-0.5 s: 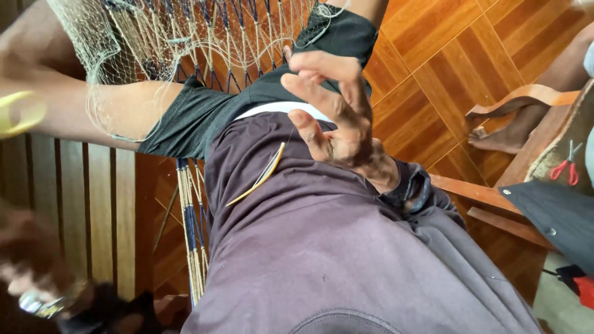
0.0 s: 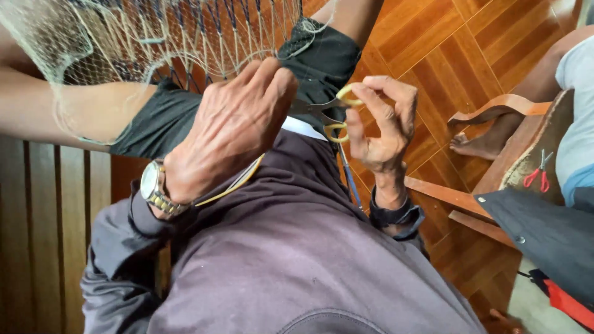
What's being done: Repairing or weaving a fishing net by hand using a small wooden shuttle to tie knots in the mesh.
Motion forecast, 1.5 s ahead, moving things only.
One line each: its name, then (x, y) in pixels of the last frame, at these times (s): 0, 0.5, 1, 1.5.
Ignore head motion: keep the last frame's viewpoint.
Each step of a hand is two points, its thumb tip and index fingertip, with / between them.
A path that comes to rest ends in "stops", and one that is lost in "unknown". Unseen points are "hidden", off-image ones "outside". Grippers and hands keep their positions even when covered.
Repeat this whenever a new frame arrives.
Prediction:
yellow-handled scissors: (332, 106) (319, 101) (340, 118) (305, 101)
left hand: (289, 92)/(280, 98) (304, 73)/(294, 81) (298, 90)/(313, 88) (237, 97)/(259, 94)
right hand: (353, 111)/(357, 85) (323, 118)/(337, 83) (345, 143)/(325, 114) (318, 122)/(293, 106)

